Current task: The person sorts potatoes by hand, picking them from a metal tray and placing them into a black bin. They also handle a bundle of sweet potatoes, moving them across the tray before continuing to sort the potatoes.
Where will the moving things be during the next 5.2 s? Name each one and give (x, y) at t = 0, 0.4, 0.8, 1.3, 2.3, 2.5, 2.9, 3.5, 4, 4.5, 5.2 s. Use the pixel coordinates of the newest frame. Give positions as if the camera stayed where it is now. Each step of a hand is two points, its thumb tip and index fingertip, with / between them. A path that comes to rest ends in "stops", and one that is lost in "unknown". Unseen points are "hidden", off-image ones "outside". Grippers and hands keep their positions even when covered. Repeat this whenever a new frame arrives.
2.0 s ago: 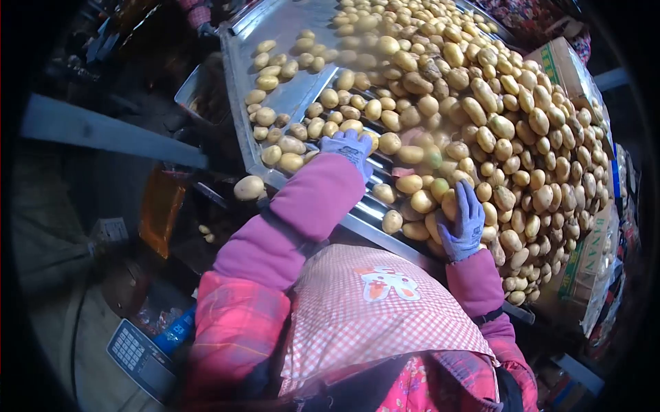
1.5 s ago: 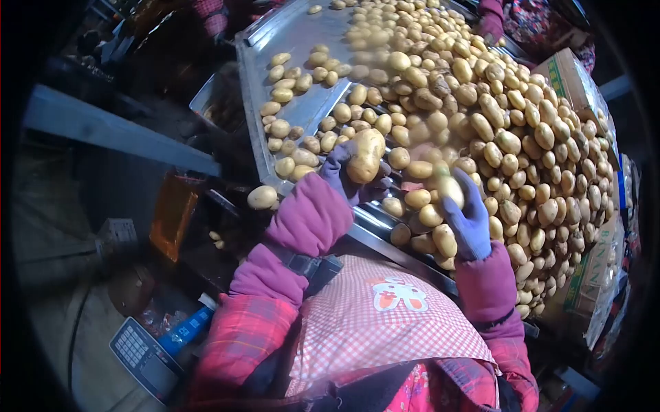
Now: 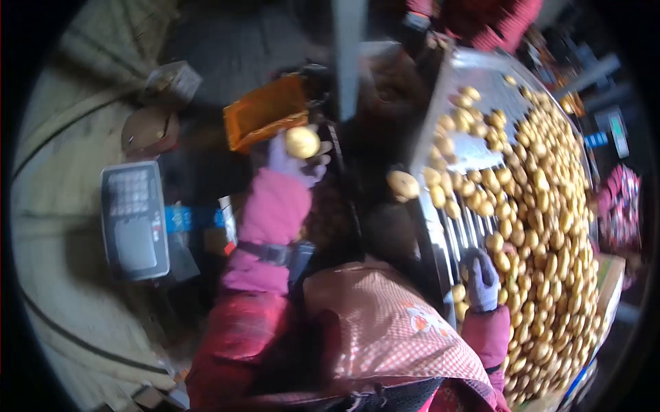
left hand: (278, 126)/(312, 130) (400, 160)/(400, 139) (497, 243)/(512, 219) (486, 164)/(491, 149) (512, 204)/(519, 195) (554, 161)/(551, 145) (544, 183)/(543, 163) (498, 185)/(510, 173) (525, 200)/(534, 185) (522, 139)/(518, 132) (533, 188)/(533, 175)
right hand: (473, 262)/(471, 251) (510, 316)/(525, 308) (506, 315)/(524, 305) (508, 313)/(524, 303) (508, 309)/(522, 303) (506, 310)/(520, 304) (508, 308)/(519, 305) (509, 311)/(523, 304) (508, 311)/(520, 305) (510, 307)/(522, 303) (505, 312)/(520, 304)

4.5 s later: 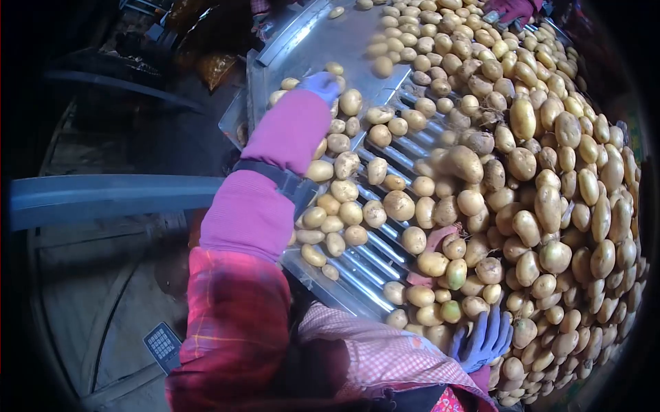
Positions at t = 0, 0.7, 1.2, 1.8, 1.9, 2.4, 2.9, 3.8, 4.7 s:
round pale speckled potato: (398, 205) (398, 205) (398, 205) (340, 225) (325, 230) (266, 249) (250, 298) hidden hidden
round tan potato: hidden hidden hidden hidden hidden (277, 281) (241, 284) hidden hidden
oval yellow potato: hidden hidden hidden hidden hidden hidden (315, 181) hidden (247, 295)
left hand: (348, 87)/(348, 80) (413, 133)/(411, 109) (360, 160)/(381, 142) (400, 231)/(408, 196) (395, 224)/(402, 189) (235, 252)/(276, 236) (234, 282)/(227, 270) (326, 173)/(315, 142) (219, 302)/(229, 290)
right hand: (467, 323)/(486, 312) (466, 329)/(486, 313) (464, 334)/(483, 316) (462, 339)/(480, 319) (462, 338)/(480, 320) (464, 330)/(480, 317) (468, 325)/(484, 313) (464, 335)/(484, 319) (464, 332)/(479, 321)

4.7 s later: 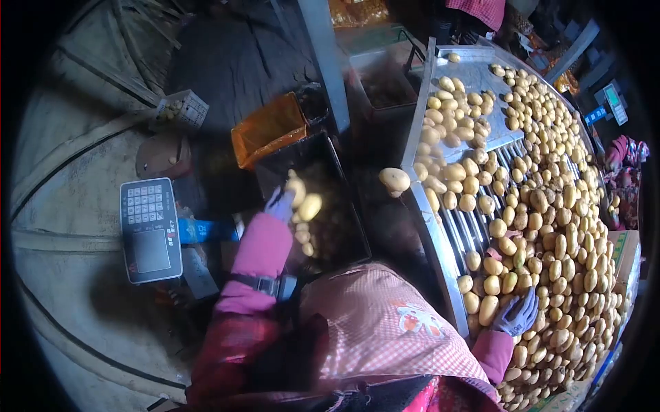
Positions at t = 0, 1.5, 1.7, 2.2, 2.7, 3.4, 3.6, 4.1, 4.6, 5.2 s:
left hand: (287, 193)/(299, 190) (459, 192)/(470, 163) (473, 215)/(493, 188) (492, 211)/(508, 194) (507, 203)/(517, 192) (517, 188)/(521, 176) (507, 218)/(515, 199) (487, 186)/(492, 176) (523, 190)/(536, 180) (495, 190)/(503, 175)

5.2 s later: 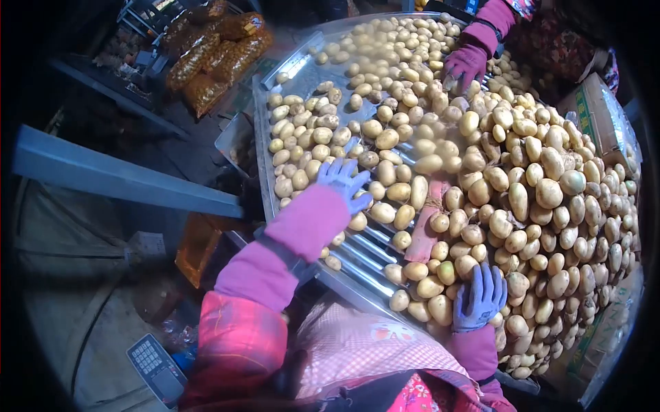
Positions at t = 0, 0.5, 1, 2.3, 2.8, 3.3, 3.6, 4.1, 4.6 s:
large tan oval potato: hidden (339, 192) (339, 192) hidden (322, 227) (340, 246) (341, 242) (323, 239) (245, 292)
blemished yellow potato: hidden hidden hidden hidden (313, 207) (335, 223) (331, 217) (302, 217) (215, 281)
golden oval potato: hidden hidden hidden hidden hidden hidden hidden (342, 165) (234, 285)
left hand: (365, 197)/(367, 173) (344, 290)/(344, 260) (343, 269)/(336, 249) (304, 209)/(315, 206) (291, 201)/(322, 199) (314, 209)/(349, 216) (305, 208)/(342, 209) (277, 213)/(320, 210) (199, 284)/(216, 272)
right hand: (465, 287)/(477, 267) (464, 290)/(475, 275) (362, 263)/(352, 238) (326, 166)/(328, 153) (405, 216)/(400, 170) (342, 187)/(338, 164) (361, 140)/(358, 124) (334, 156)/(344, 163) (264, 258)/(260, 253)

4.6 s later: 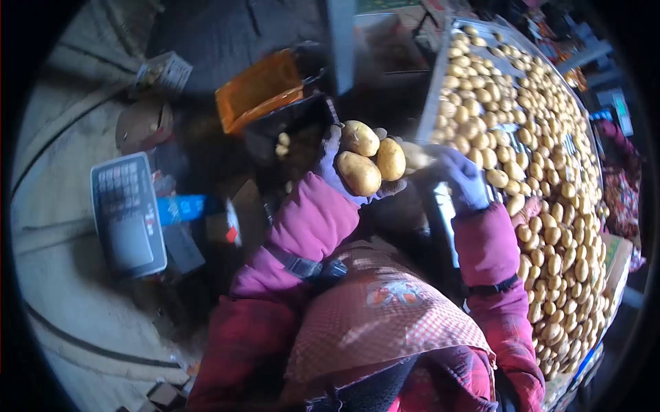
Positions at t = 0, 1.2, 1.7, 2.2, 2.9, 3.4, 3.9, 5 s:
large tan oval potato: (358, 173) (261, 179) (372, 68) hidden hidden hidden hidden hidden
blemished yellow potato: (360, 138) (264, 161) hidden hidden hidden hidden hidden hidden
left hand: (326, 126)/(374, 130) (251, 155)/(272, 152) (353, 48)/(364, 57) (240, 107)/(261, 106) (306, 162)/(316, 166) (330, 214)/(339, 217) (255, 174)/(267, 168) (337, 215)/(339, 212)
right hand: (445, 159)/(431, 150) (440, 223)/(455, 201) (432, 225)/(454, 203) (441, 223)/(451, 200) (435, 227)/(453, 204) (432, 226)/(448, 202) (442, 224)/(450, 206) (444, 226)/(457, 205)

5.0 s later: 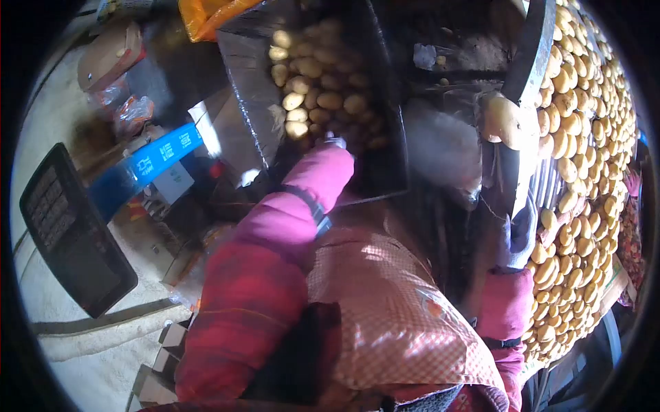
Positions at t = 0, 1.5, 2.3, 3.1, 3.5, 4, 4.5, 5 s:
left hand: (350, 139)/(354, 136) (567, 237)/(559, 199) (580, 215)/(583, 198) (569, 72)/(582, 53) stops
right hand: (505, 217)/(525, 193) (576, 217)/(587, 204) (594, 165)/(598, 163) (594, 86)/(605, 79) (616, 159)/(621, 167) (598, 126)/(610, 113) (604, 104)/(606, 98) unknown

